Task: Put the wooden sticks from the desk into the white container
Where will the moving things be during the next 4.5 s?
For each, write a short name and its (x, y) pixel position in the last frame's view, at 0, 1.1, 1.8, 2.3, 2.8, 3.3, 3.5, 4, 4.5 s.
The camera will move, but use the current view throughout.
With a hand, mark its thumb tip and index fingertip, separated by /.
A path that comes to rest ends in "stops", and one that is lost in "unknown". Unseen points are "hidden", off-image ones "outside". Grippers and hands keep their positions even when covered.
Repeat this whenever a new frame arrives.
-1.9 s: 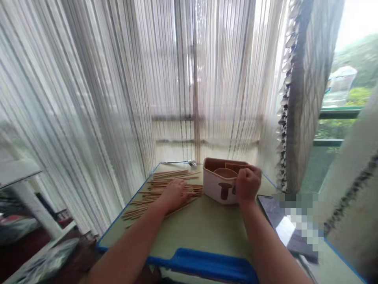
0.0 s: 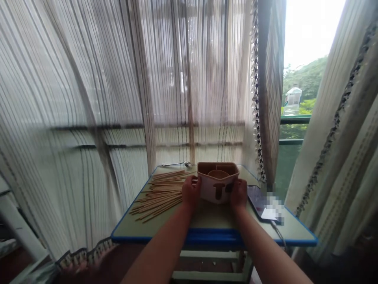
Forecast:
thin wooden stick: hidden hidden hidden hidden hidden hidden (186, 193) (192, 171) (207, 160)
left hand: (199, 179)/(198, 180) (185, 205)/(182, 199) (181, 202)/(181, 200) (181, 200)/(180, 199) (181, 198)/(180, 198) (181, 194)/(181, 191) (183, 194)/(184, 190) (184, 190)/(186, 189) (187, 192)/(187, 195)
right hand: (237, 180)/(236, 181) (230, 186)/(240, 179) (210, 197)/(209, 193) (202, 204)/(199, 202) (201, 204)/(195, 198) (196, 195)/(193, 187) (188, 187)/(187, 184) (194, 165)/(192, 164) (211, 153)/(208, 153)

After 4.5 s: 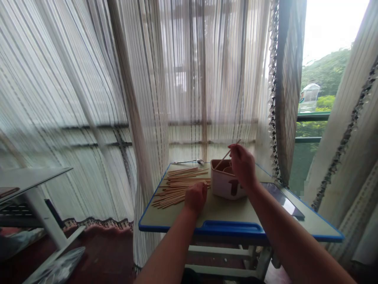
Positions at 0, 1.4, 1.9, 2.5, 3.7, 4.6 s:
thin wooden stick: (227, 155) (212, 162) stops
thin wooden stick: hidden hidden hidden (204, 188) (208, 182) (214, 183)
left hand: (206, 185)/(205, 188) (203, 193)/(202, 192) (199, 186)/(199, 183) (204, 189)/(203, 189) (193, 190)/(193, 182) (201, 188)/(201, 187)
right hand: (234, 147)/(229, 147) (218, 188)/(214, 185) (212, 192)/(208, 187) (213, 191)/(209, 183) (223, 184)/(221, 181) (234, 183)/(232, 179)

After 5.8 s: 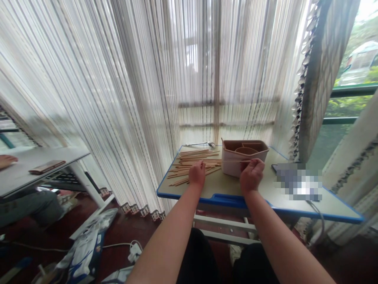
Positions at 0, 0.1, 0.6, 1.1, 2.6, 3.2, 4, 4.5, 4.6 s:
thin wooden stick: (227, 160) (227, 163) (221, 161) (209, 166) (254, 125) (224, 136) (229, 147) stops
left hand: (204, 164)/(204, 161) (205, 164)/(204, 161) (200, 161)/(200, 160) (190, 160)/(189, 158) (199, 162)/(200, 161) (198, 161)/(199, 157) (210, 172)/(210, 171) (209, 174)/(208, 173) (209, 174)/(207, 173)
right hand: (255, 162)/(252, 160) (254, 161)/(251, 160) (245, 162)/(243, 162) (226, 172)/(224, 173) (231, 139)/(231, 139) (223, 147)/(224, 150) (234, 166)/(235, 159) (225, 179)/(224, 176) (226, 179)/(225, 178)

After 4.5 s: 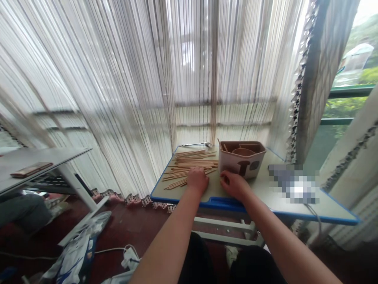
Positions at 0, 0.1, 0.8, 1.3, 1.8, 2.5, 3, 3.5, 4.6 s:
thin wooden stick: hidden hidden (205, 174) (208, 170) (203, 169) (205, 174) (207, 174) (210, 172) (221, 125)
left hand: (206, 176)/(204, 174) (205, 175)/(203, 174) (204, 173)/(205, 173) (204, 172)/(203, 173) (189, 170)/(186, 160) (196, 163)/(198, 166) (197, 164)/(201, 166) (202, 165)/(204, 170) (210, 172)/(206, 178)
right hand: (222, 181)/(221, 178) (222, 181)/(222, 180) (223, 178)/(220, 168) (222, 178)/(219, 169) (226, 174)/(224, 172) (219, 185)/(218, 184) (219, 182)/(218, 183) (220, 179)/(219, 179) (227, 144)/(225, 142)

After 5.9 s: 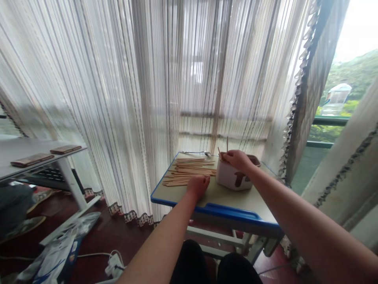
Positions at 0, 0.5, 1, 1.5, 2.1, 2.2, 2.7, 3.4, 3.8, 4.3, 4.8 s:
thin wooden stick: (227, 149) (228, 153) hidden hidden hidden hidden hidden (228, 158) stops
left hand: (211, 176)/(206, 183) (211, 177)/(206, 183) (210, 177)/(206, 183) (210, 178)/(206, 183) (210, 178)/(205, 183) (210, 177)/(205, 183) (208, 177)/(205, 181) (198, 181)/(200, 180) (204, 183)/(206, 182) (206, 182)/(203, 183) (201, 180)/(200, 180)
right hand: (224, 155)/(225, 158) (224, 153)/(224, 158) (214, 157)/(217, 151) (222, 152)/(223, 159) (224, 154)/(223, 155) (225, 155)/(223, 153) (226, 155)/(223, 150) (215, 187)/(210, 182) (215, 188)/(212, 183) (215, 186)/(214, 188) (213, 187)/(211, 185)

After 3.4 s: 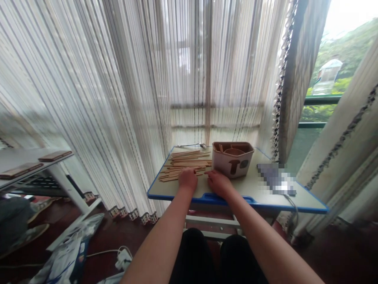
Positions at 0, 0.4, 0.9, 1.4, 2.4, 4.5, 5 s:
thin wooden stick: (197, 174) (198, 176) (197, 176) (196, 176) (194, 170) hidden (241, 127)
left hand: (193, 174)/(195, 173) (199, 175)/(201, 174) (201, 174)/(198, 175) (196, 173)/(195, 173) (181, 164)/(173, 159) (196, 169)/(195, 169) (200, 171)/(199, 171)

